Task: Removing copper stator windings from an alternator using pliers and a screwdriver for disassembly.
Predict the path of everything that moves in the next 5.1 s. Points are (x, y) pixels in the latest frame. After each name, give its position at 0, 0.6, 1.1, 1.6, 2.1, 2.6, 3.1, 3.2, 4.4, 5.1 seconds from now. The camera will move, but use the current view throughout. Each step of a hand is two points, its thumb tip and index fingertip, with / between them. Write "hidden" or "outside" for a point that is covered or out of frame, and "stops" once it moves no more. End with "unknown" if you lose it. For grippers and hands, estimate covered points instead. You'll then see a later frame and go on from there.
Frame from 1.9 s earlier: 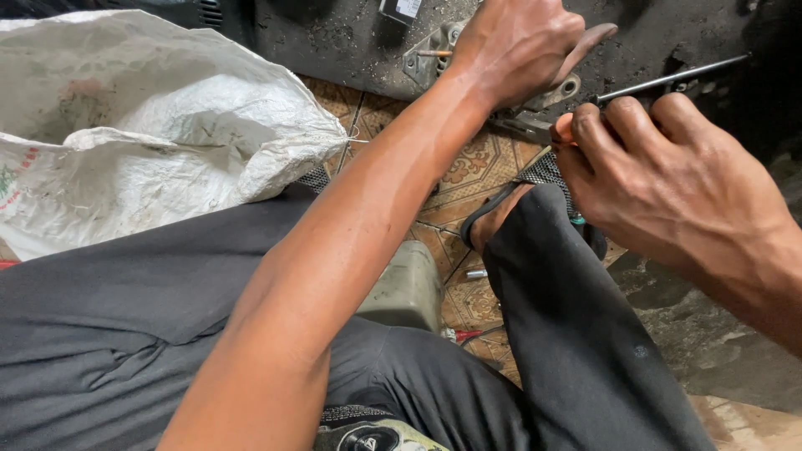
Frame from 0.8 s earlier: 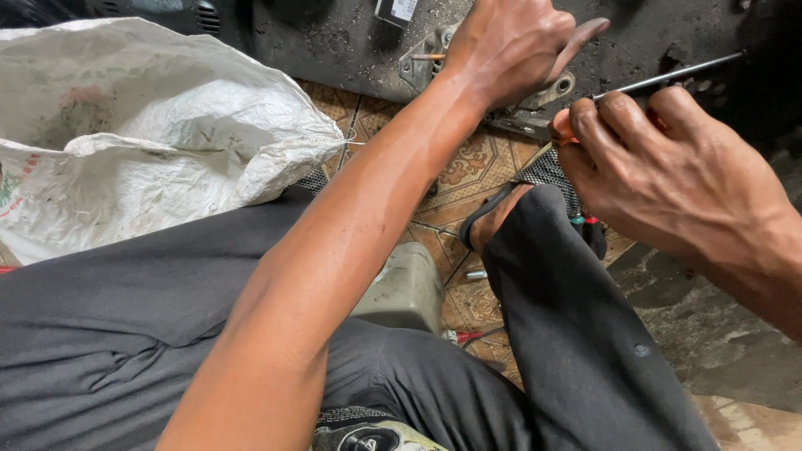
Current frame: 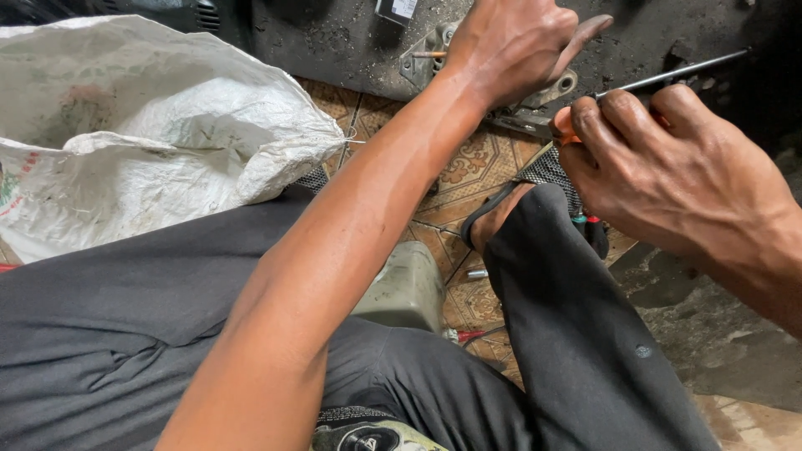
orange-handled needle-nose pliers: (564, 123) (558, 121) (562, 124) (589, 148) (576, 134) stops
left hand: (602, 17)/(540, 46) (601, 18)/(538, 45) (605, 21)/(538, 49) (599, 16)/(538, 49) (597, 19)/(544, 49) (599, 26)/(551, 50) (598, 27)/(549, 53) (598, 25)/(549, 52) (595, 28)/(554, 55) (595, 29)/(557, 51)
right hand: (606, 122)/(588, 101) (602, 134)/(585, 118) (597, 135)/(596, 115) (601, 144)/(641, 176) (588, 133)/(638, 147) (586, 126)/(641, 143) (587, 121)/(640, 143) (588, 121)/(645, 143) stops

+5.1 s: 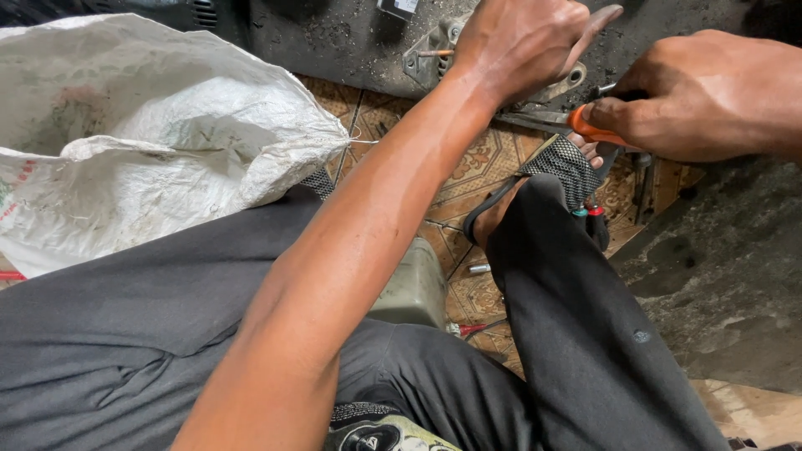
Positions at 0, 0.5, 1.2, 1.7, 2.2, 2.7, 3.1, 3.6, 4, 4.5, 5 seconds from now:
orange-handled needle-nose pliers: (583, 121) (586, 123) (585, 122) (581, 121) (600, 148) (584, 141) (571, 133) (553, 123) (547, 127) (560, 122) (567, 124)
left hand: (600, 12)/(559, 36) (614, 12)/(558, 41) (612, 13)/(557, 47) (606, 17)/(565, 37) (609, 24)/(562, 49) (603, 24)/(560, 52) (601, 21)/(569, 42) unknown
right hand: (593, 111)/(650, 135) (605, 119)/(661, 149) (599, 116)/(660, 156) (600, 112)/(647, 159) (599, 169)/(627, 141) (588, 145)/(628, 134) (579, 125)/(612, 123) (580, 114)/(592, 106) (570, 133)/(586, 118) (596, 135)/(606, 126) (564, 138)/(611, 126)

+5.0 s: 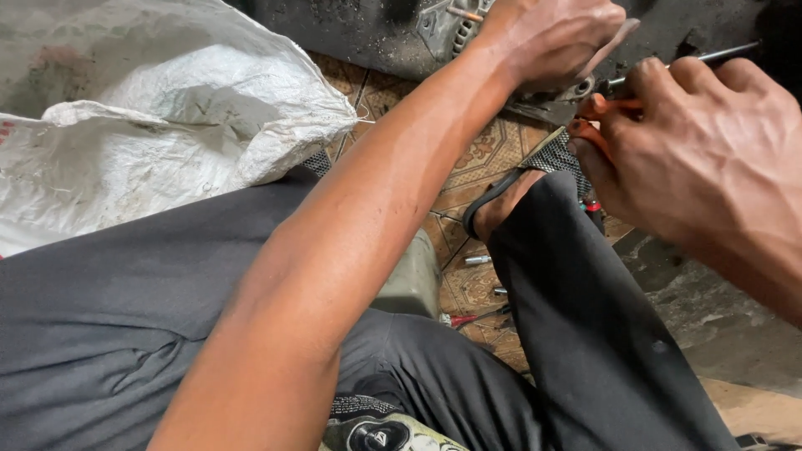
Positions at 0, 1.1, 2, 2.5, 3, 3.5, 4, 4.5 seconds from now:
gray metal alternator: (504, 53) (512, 65) (549, 60) (559, 63) (545, 69) (529, 68) stops
orange-handled needle-nose pliers: (586, 118) (677, 159) (636, 103) (620, 78) (665, 52) stops
left hand: (606, 28)/(617, 19) (594, 86)/(566, 18) (536, 51)/(577, 9) (524, 124)/(626, 9) (532, 129)/outside (498, 135)/(535, 11) (510, 136)/(538, 25) (507, 126)/(535, 24)
right hand: (583, 132)/(630, 123) (669, 174)/(685, 169) (626, 108)/(627, 122) (603, 91)/(618, 87) (534, 150)/(601, 26) (545, 118)/(568, 19) (541, 124)/(562, 27) (536, 126)/(548, 113)

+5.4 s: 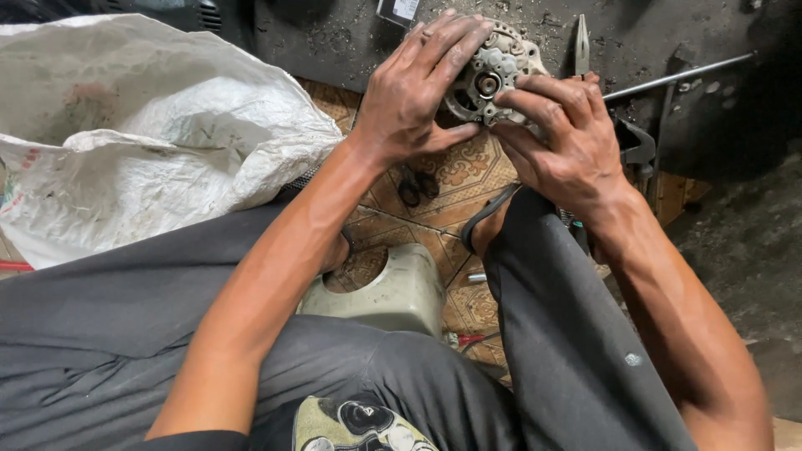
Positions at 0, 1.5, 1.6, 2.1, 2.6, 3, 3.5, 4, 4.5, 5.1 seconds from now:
gray metal alternator: (486, 75) (484, 63) (480, 62) (484, 64) (485, 63) (486, 62) (487, 62) (490, 58) (496, 50) (497, 51)
orange-handled needle-nose pliers: (583, 75) (561, 201) (557, 189) (525, 171) (523, 168) (531, 177) (524, 167) (535, 166) (535, 160) (533, 181)
left hand: (479, 125)/(484, 30) (519, 57)/outside (521, 55)/outside (520, 55)/outside (518, 52)/outside (518, 53)/outside (520, 52)/outside (520, 52)/outside (521, 43)/outside (524, 47)/outside
right hand: (498, 122)/(499, 121) (591, 214)/(562, 216) (586, 207)/(556, 211) (559, 182)/(526, 198) (560, 179)/(525, 199) (578, 185)/(554, 206) (565, 176)/(526, 208) (573, 167)/(543, 195) (562, 166)/(545, 197) (571, 184)/(516, 208)

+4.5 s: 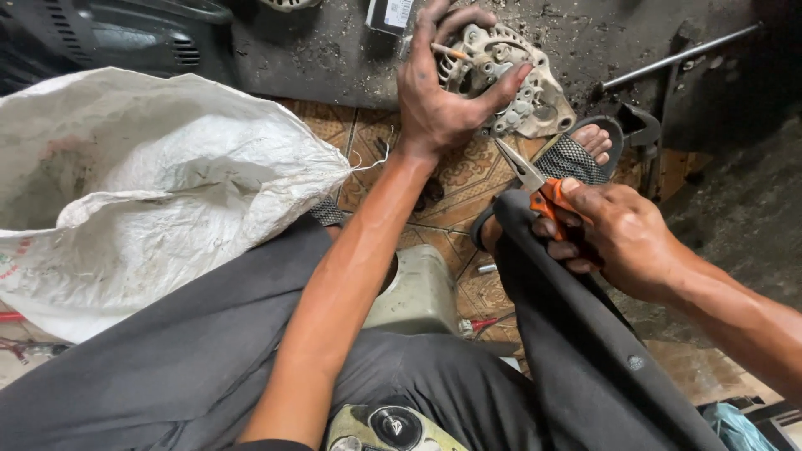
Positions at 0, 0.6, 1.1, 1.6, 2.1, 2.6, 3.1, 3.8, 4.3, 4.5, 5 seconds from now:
gray metal alternator: (499, 83) (499, 83) (505, 86) (503, 91) (508, 89) (509, 90) (509, 93) (507, 101) (491, 91) (483, 96) (493, 108)
orange-handled needle-nose pliers: (546, 195) (546, 220) (545, 223) (551, 219) (535, 212) (539, 207) (542, 208) (552, 206) (586, 189) (588, 186) (619, 169)
left hand: (522, 71)/outside (526, 75)/outside (527, 81)/(465, 3) (524, 83)/(464, 10) (527, 80)/(469, 5) (530, 82)/(469, 7) (532, 86)/(481, 19) (536, 96)/(492, 27) (522, 89)/(471, 40) (510, 88)/(447, 45) (514, 166)/(495, 43)
right hand: (566, 188)/(552, 218) (578, 207)/(523, 230) (587, 218)/(565, 233) (583, 217)/(560, 247) (572, 203)/(537, 221) (574, 198)/(539, 219) (573, 200)/(532, 224) (577, 187)/(555, 239) (592, 168)/(592, 241) (602, 166)/(602, 231) (635, 187)/(637, 197)

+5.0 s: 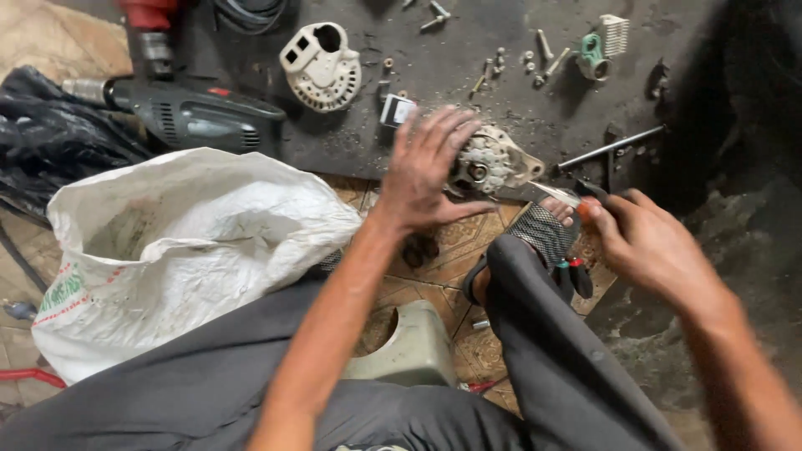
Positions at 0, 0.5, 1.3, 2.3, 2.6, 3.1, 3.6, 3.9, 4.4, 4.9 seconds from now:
gray metal alternator: (479, 160) (489, 155) (492, 153) (494, 150) (502, 148) (495, 150) (498, 149) (502, 147) (501, 153) (502, 153)
orange-handled needle-nose pliers: (586, 207) (554, 153) (547, 130) (549, 130) (570, 157) hidden hidden hidden hidden hidden
left hand: (500, 204)/(475, 116) (488, 204)/(479, 120) (502, 202)/(461, 126) (501, 184)/(488, 121) (487, 181)/(490, 121) (498, 182)/(488, 120) (486, 176)/(495, 121) (502, 186)/(498, 124) stops
right hand: (598, 217)/(604, 227) (546, 169)/(556, 168) (539, 126)/(530, 129) (540, 134)/(534, 135) (546, 140)/(547, 119) (502, 159)/(526, 152) (514, 148)/(528, 150) (511, 147)/(525, 141) (515, 154)/(517, 149) (518, 154)/(520, 155)

